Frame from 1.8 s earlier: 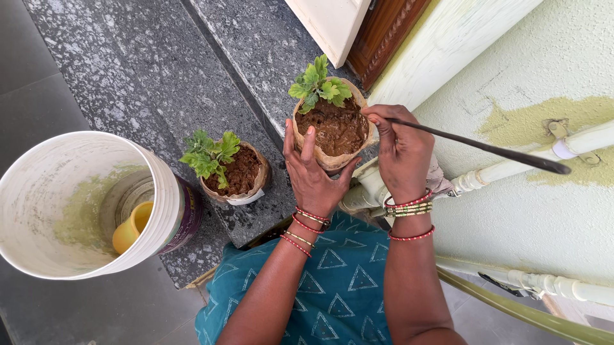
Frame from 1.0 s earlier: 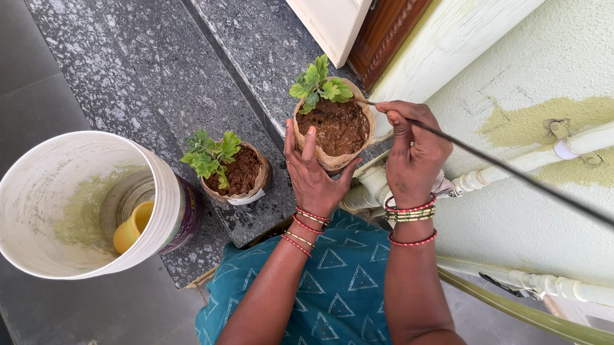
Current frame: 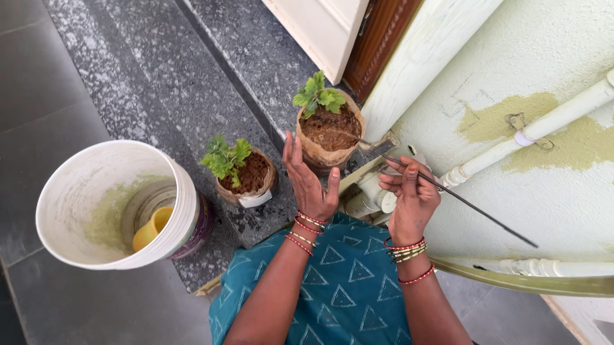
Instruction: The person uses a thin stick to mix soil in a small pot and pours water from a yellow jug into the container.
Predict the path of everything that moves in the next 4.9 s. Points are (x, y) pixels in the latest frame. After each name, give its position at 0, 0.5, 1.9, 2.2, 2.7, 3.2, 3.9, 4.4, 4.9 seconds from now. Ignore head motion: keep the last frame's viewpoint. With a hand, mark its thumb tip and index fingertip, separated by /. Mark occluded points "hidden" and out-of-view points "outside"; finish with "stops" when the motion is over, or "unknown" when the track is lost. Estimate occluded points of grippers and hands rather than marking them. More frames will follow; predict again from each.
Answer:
thin dark metal stick: (449, 192) (431, 190) hidden hidden hidden hidden hidden hidden hidden
left hand: (337, 167)/(297, 137) (293, 164)/(271, 142) (307, 156)/(287, 133) (311, 158)/(292, 135) (304, 150)/(280, 126) (319, 131)/(321, 129) (319, 132)/(318, 126) (322, 131)/(319, 126) (316, 131)/(309, 127)
right hand: (412, 167)/(402, 158) (432, 180)/(426, 169) (373, 115)/(376, 114) (338, 132)/(339, 116) (339, 133)/(341, 121) (329, 133)/(330, 124) (323, 129)/(322, 120) (327, 123)/(325, 118) (330, 122)/(326, 117)

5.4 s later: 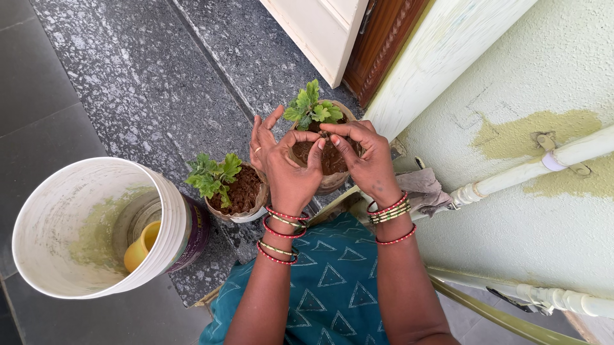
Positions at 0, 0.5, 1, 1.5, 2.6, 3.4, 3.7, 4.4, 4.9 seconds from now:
left hand: (323, 145)/(317, 141) (320, 148)/(312, 146) (309, 148)/(302, 147) (307, 146)/(303, 142) (315, 147)/(314, 141) (313, 146)/(315, 134) (313, 143)/(309, 142) (303, 145)/(304, 141) (308, 145)/(311, 141)
right hand: (330, 141)/(325, 127) (335, 138)/(330, 136) (326, 142)/(332, 132) (330, 140)/(327, 132) (321, 146)/(319, 130) (323, 145)/(321, 134) (321, 151)/(320, 133) (337, 139)/(345, 132) (338, 138)/(329, 130)

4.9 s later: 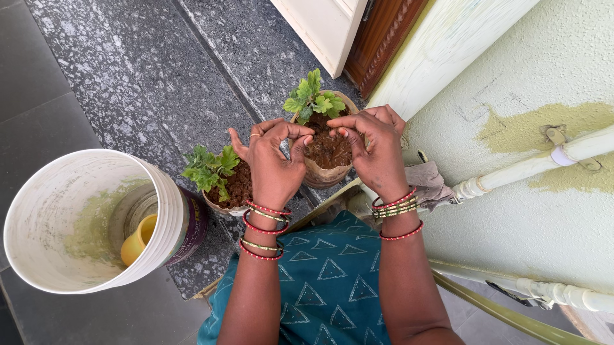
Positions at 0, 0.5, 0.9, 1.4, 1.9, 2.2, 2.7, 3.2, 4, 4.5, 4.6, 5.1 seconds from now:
left hand: (310, 138)/(312, 134) (307, 138)/(310, 132) (309, 134)/(310, 130) (299, 128)/(297, 123) (311, 139)/(311, 128) (310, 138)/(314, 124) (315, 142)/(319, 132) (320, 145)/(320, 131) (327, 143)/(325, 131) (328, 138)/(325, 135) (325, 138)/(321, 135) (326, 140)/(326, 138)
right hand: (341, 131)/(332, 122) (334, 133)/(331, 121) (332, 136)/(332, 130) (337, 131)/(333, 121) (335, 138)/(337, 132) (338, 140)/(337, 130) (328, 143)/(325, 124) (329, 130)/(332, 129) (339, 115)/(345, 133) (332, 126)/(328, 132) (333, 130)/(326, 125) (335, 133)/(331, 128)

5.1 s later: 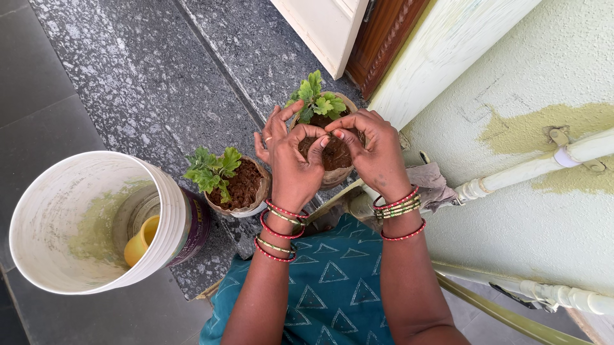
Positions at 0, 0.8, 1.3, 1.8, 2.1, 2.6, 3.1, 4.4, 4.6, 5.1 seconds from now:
left hand: (327, 141)/(327, 139) (327, 141)/(326, 139) (327, 139)/(322, 139) (327, 144)/(323, 137) (319, 142)/(315, 141) (309, 144)/(313, 139) (319, 140)/(311, 141) (316, 142)/(316, 132) (320, 142)/(318, 132) (321, 144)/(321, 130)
right hand: (335, 134)/(332, 129) (332, 138)/(337, 130) (331, 144)/(336, 136) (332, 138)/(330, 129) (334, 139)/(338, 131) (328, 147)/(335, 138) (334, 160)/(333, 149) (349, 123)/(349, 115) (354, 123)/(351, 113) (353, 133)/(336, 118)

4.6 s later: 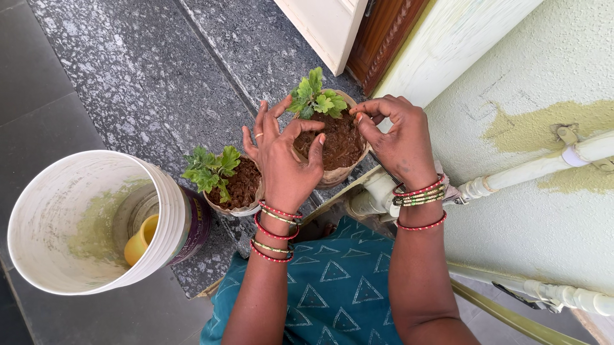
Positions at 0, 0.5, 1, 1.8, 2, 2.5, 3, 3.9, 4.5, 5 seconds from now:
left hand: (323, 142)/(322, 131) (324, 143)/(325, 129) (314, 143)/(316, 137) (302, 140)/(308, 130) (302, 140)/(307, 126) (304, 135)/(305, 126) (304, 138)/(306, 127) (187, 150)/(176, 159) (226, 154)/(214, 162) (239, 150)/(227, 158)
right hand: (358, 122)/(356, 112) (357, 132)/(340, 117) (334, 137)/(339, 131) (329, 152)/(327, 144) (331, 141)/(329, 135) (333, 145)/(337, 137) (345, 131)/(339, 124) (325, 138)/(330, 129) (338, 136)/(346, 128) (342, 130)/(348, 122)

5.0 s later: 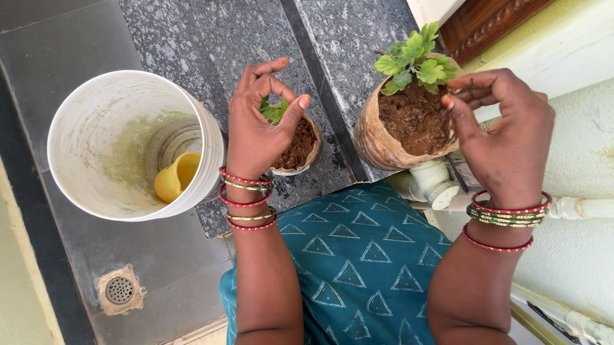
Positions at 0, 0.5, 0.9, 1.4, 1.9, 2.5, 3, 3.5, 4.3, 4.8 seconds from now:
yellow plastic jug: (178, 177) (178, 177) (178, 177) (178, 177) (178, 177) (178, 177) (179, 171) (103, 137) (451, 50) (520, 46)
left hand: (308, 100)/(291, 106) (354, 99)/(336, 106) (385, 106)/(391, 89) (387, 106)/(390, 93) (407, 111)/(396, 95) (206, 114)/(207, 109) (179, 160)/(165, 152) (74, 135)/(68, 134) outside outside
right hand: (446, 100)/(459, 92) (473, 87)/(490, 81) (449, 94)/(457, 96) (452, 91)/(465, 93) (484, 86)/(499, 69) unknown

